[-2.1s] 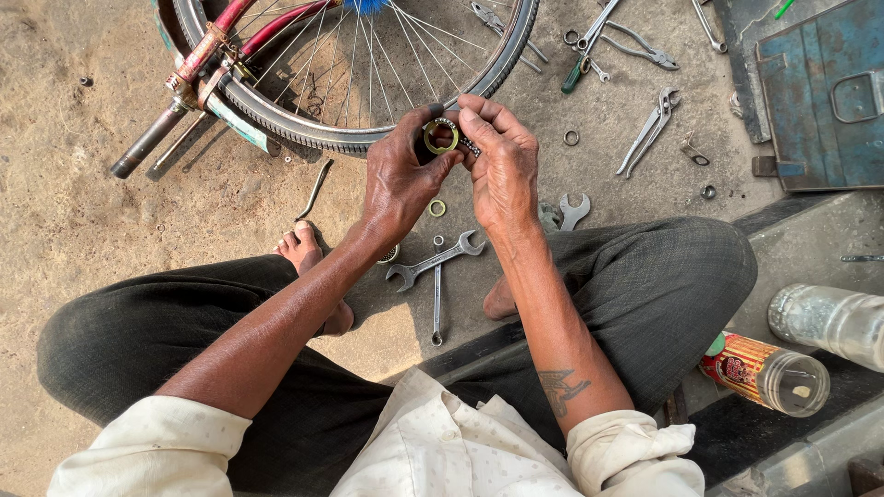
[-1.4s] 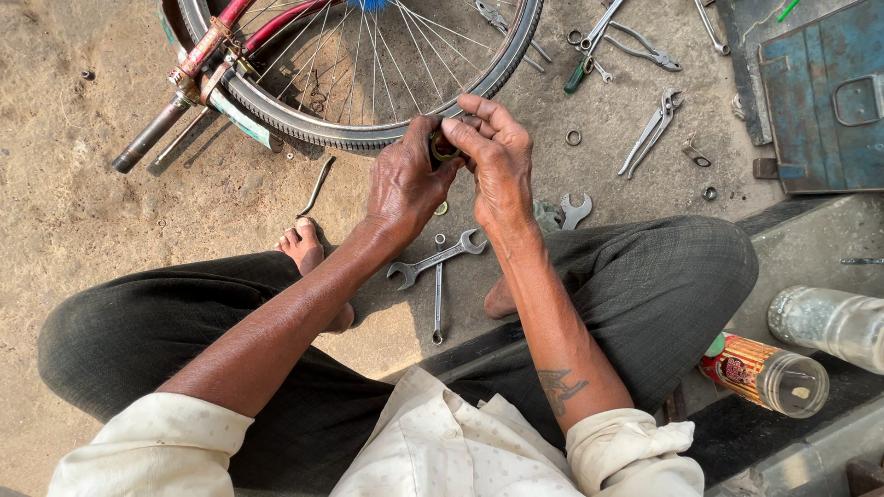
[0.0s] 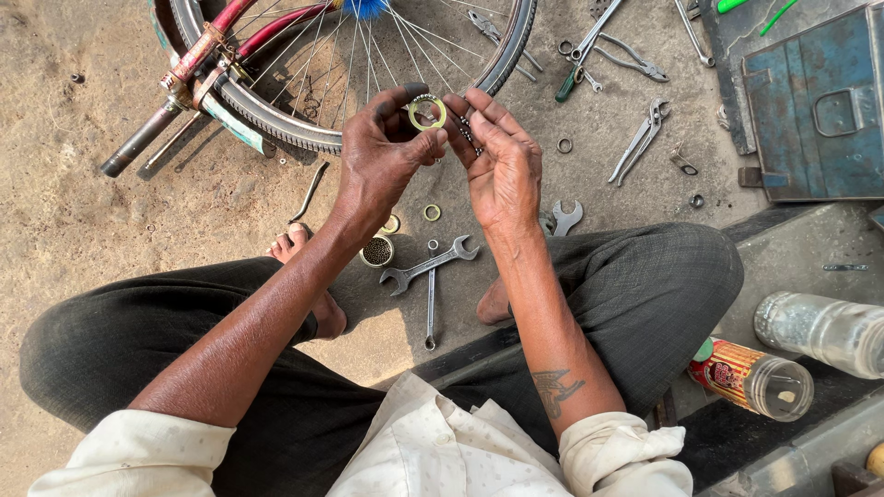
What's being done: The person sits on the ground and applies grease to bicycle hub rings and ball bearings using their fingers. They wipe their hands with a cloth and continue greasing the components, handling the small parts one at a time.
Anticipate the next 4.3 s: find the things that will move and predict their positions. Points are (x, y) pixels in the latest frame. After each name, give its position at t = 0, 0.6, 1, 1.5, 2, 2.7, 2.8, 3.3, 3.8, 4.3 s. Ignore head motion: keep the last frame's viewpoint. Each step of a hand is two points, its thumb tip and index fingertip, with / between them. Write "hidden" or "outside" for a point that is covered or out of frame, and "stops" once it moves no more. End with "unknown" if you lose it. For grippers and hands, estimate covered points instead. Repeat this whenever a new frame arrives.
greased brass-colored bearing ring: (427, 113) (427, 118) (429, 126) (428, 129) (439, 132) (440, 136) (438, 135) (424, 116) (417, 103) (430, 116)
handful of small steel ball bearings: (470, 135) (469, 132) (455, 133) (451, 138) (462, 143) (463, 147) (464, 146) (462, 137) (471, 130) (470, 128)
left hand: (440, 137)/(423, 92) (440, 140)/(422, 99) (442, 149)/(422, 112) (443, 150)/(427, 119) (450, 156)/(436, 111) (456, 159)/(435, 118) (455, 159)/(430, 119) (447, 138)/(420, 97) (432, 123)/(413, 78) (446, 137)/(426, 100)
right hand: (481, 120)/(471, 95) (493, 113)/(470, 88) (487, 115)/(459, 83) (477, 119)/(449, 87) (476, 117)/(457, 97) (467, 117)/(460, 102) (468, 116)/(459, 103) (474, 121)/(463, 99) (483, 113)/(473, 89) (512, 101)/(472, 84)

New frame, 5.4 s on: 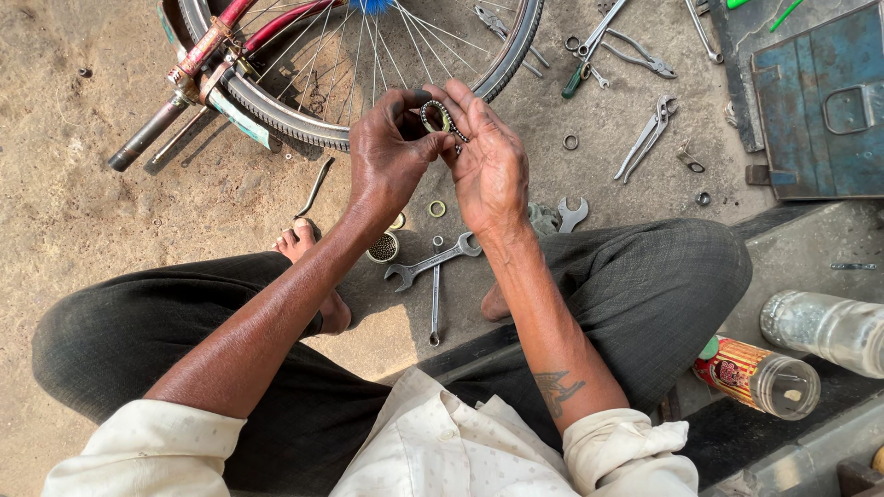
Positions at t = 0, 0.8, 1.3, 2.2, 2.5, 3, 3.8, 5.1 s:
greased brass-colored bearing ring: (435, 117) (443, 127) (440, 131) (426, 106) (432, 110) (432, 121) (432, 120) (449, 133)
handful of small steel ball bearings: (459, 137) (470, 143) (469, 149) (469, 133) (470, 128) (461, 130) (458, 137) (478, 142)
left hand: (452, 137)/(429, 105) (463, 150)/(430, 109) (465, 154)/(432, 103) (442, 128)/(421, 87) (448, 136)/(425, 93) (449, 141)/(425, 110) (449, 138)/(425, 109) (453, 159)/(448, 111)
right hand: (484, 107)/(454, 85) (473, 111)/(468, 94) (467, 112)/(463, 95) (481, 115)/(469, 93) (495, 106)/(470, 83) (489, 109)/(460, 78) (482, 107)/(452, 83) (481, 116)/(472, 96)

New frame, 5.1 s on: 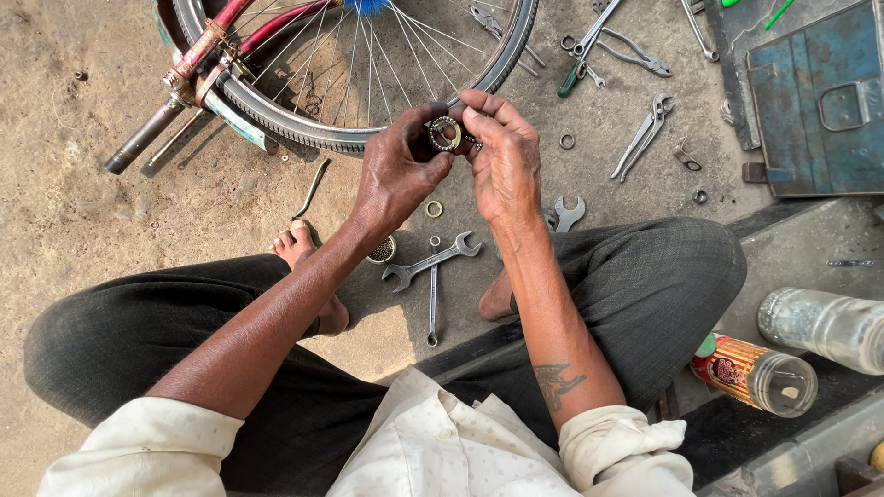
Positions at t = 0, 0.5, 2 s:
greased brass-colored bearing ring: (445, 134) (431, 116) (426, 123)
handful of small steel ball bearings: (474, 142) (468, 132) (451, 139)
left hand: (449, 159)/(444, 111) (447, 142)/(422, 100) (443, 146)/(420, 114)
right hand: (477, 116)/(468, 96) (481, 119)/(466, 95) (478, 108)/(445, 85)

